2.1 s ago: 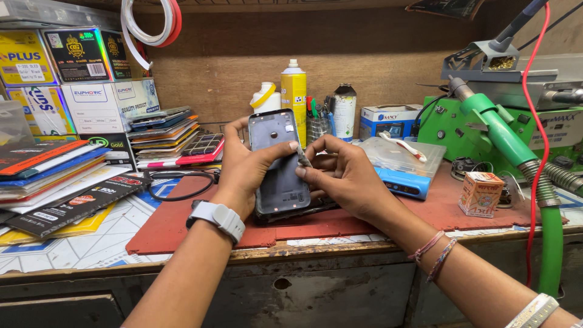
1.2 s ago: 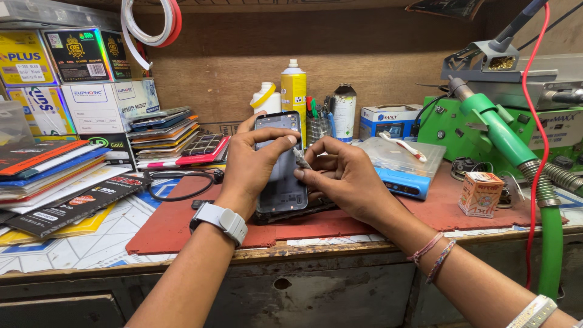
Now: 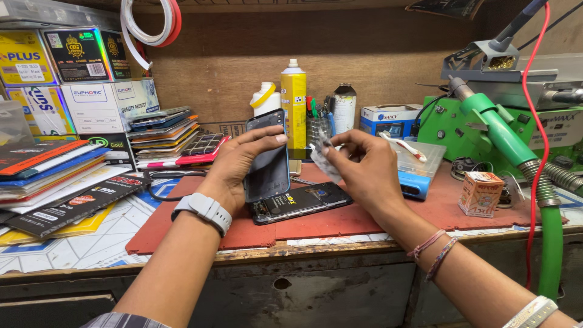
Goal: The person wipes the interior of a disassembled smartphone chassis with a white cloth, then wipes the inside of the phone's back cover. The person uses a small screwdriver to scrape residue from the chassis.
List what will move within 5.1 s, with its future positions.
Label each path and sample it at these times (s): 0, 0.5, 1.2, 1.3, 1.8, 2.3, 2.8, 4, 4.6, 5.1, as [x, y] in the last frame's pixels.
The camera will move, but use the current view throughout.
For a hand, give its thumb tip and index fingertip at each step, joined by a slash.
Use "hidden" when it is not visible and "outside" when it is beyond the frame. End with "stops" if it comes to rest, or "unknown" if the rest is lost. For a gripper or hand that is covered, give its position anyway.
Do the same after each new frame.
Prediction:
blue phone back cover: [268, 159] [290, 162] [297, 151] [299, 149] [307, 143] [315, 142] [318, 143] stops
stained white cloth: [324, 159] [316, 167] [303, 178] stops
left hand: [282, 140]/[283, 129] [313, 168]/[306, 140] [312, 159]/[316, 137] [307, 162]/[317, 136] [299, 163]/[313, 148] [308, 160]/[312, 150] [305, 159]/[314, 152] [314, 165]/[318, 153] [311, 166]/[316, 158] [297, 177]/[320, 163]
right hand: [328, 153]/[330, 150] [324, 146]/[315, 141] [326, 143]/[318, 142] [327, 145]/[320, 143] [337, 132]/[324, 141] [335, 135]/[323, 149] [334, 132]/[319, 150] [336, 133]/[319, 151] [330, 143]/[323, 153] [333, 147]/[325, 155]

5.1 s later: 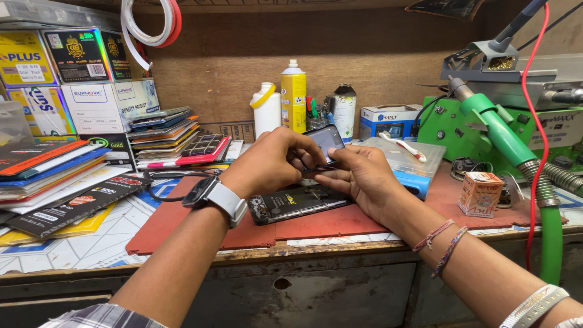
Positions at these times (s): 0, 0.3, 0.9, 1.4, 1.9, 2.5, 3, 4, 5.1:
blue phone back cover: [320, 147] [317, 149] [313, 151] [312, 151] [306, 153] [297, 145] [286, 153] hidden [293, 155]
stained white cloth: [304, 178] [304, 178] [304, 178] [304, 178] [304, 178] [304, 178] [304, 178] [299, 167] hidden
left hand: [298, 177]/[320, 163] [294, 177]/[320, 154] [294, 179]/[317, 139] [297, 179]/[321, 141] [304, 177]/[310, 133] [300, 172]/[283, 131] [275, 165]/[264, 136] [306, 161]/[305, 151] [267, 164]/[281, 162]
right hand: [333, 147]/[325, 155] [333, 148]/[322, 157] [333, 148]/[324, 155] [334, 149]/[326, 156] [337, 149]/[329, 152] [347, 139]/[336, 146] [344, 144]/[336, 145] [337, 148]/[333, 147] [332, 154]/[326, 152]

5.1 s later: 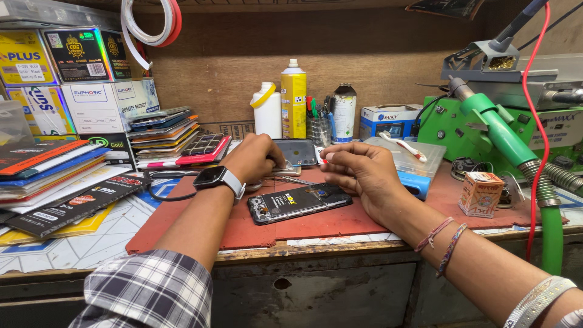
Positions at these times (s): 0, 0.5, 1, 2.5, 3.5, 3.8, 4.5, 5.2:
stained white cloth: hidden [289, 168] [302, 188] [323, 181] [340, 186] [338, 189] [337, 190] hidden
left hand: [267, 164]/[281, 163] [281, 161]/[290, 161] [306, 185]/[315, 186] [309, 217]/[297, 187] stops
right hand: [332, 154]/[326, 152] [334, 154]/[329, 153] [335, 155]/[331, 156] [321, 174]/[335, 179] [345, 190]/[343, 186] [335, 190]/[334, 182] [341, 190]/[338, 182] [342, 184]/[337, 186]

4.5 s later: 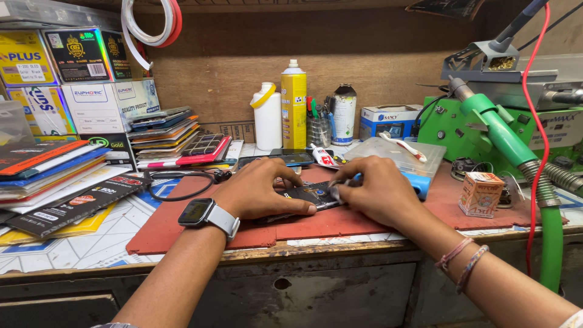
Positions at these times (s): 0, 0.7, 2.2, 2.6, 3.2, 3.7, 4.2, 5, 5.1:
stained white cloth: [337, 190] hidden [335, 189] [330, 188] [323, 181] [343, 178] [284, 169] [281, 149] [280, 157]
left hand: [310, 215]/[295, 185] [311, 215]/[297, 187] [310, 215]/[297, 185] [310, 215]/[297, 185] [313, 212]/[301, 184] [334, 181]/[329, 171] [269, 176]/[278, 171] [274, 134]/[272, 139] [271, 141]/[270, 143]
right hand: [341, 190]/[339, 183] [343, 184]/[337, 186] [341, 191]/[332, 188] [339, 189]/[328, 186] [339, 187]/[330, 182] [357, 167]/[355, 154] [353, 166]/[351, 157] [349, 168]/[347, 159] [344, 168]/[344, 161]

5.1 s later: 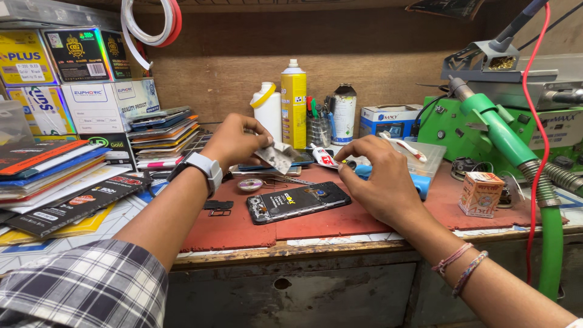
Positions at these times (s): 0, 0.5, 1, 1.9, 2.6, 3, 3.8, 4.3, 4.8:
stained white cloth: [278, 156] [246, 158] hidden hidden hidden [216, 174] stops
small black and yellow screwdriver: hidden hidden hidden hidden hidden hidden [334, 150] [326, 169] [323, 170]
small purple wire spool: [250, 185] [250, 185] [254, 185] [321, 139] hidden hidden hidden hidden hidden
left hand: [270, 141]/[268, 142] [238, 147]/[238, 141] [249, 194]/[252, 181] [314, 144]/[330, 134] [339, 162]/[348, 157] [347, 147]/[352, 130] [326, 155]/[328, 136] [319, 150]/[322, 137] [317, 150]/[320, 136]
right hand: [342, 167]/[342, 160] [333, 177]/[341, 174] [331, 172]/[341, 171] [345, 162]/[346, 159] [361, 148]/[361, 150] [361, 152]/[358, 151] [332, 172]/[330, 153] [325, 195]/[332, 182] [326, 188]/[325, 181]

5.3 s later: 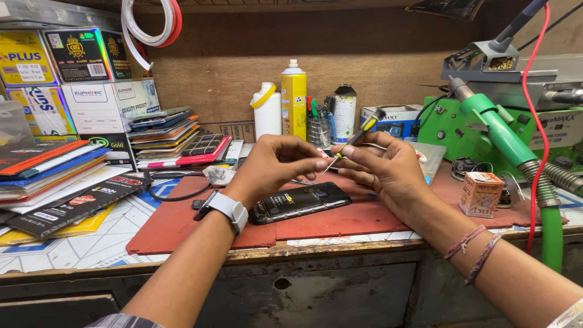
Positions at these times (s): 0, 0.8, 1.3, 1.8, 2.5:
stained white cloth: [219, 175] [263, 158] [289, 148] [300, 163] [287, 150]
small black and yellow screwdriver: [353, 139] [354, 140] [351, 145] [344, 152] [327, 154]
left hand: [319, 162]/[322, 158] [249, 161]/[249, 145] [288, 133]/[290, 130] [303, 148]/[307, 149] [283, 136]/[287, 135]
right hand: [351, 149]/[349, 143] [352, 142]/[351, 139] [345, 146]/[341, 143] [337, 158]/[329, 146] [335, 153]/[331, 152]

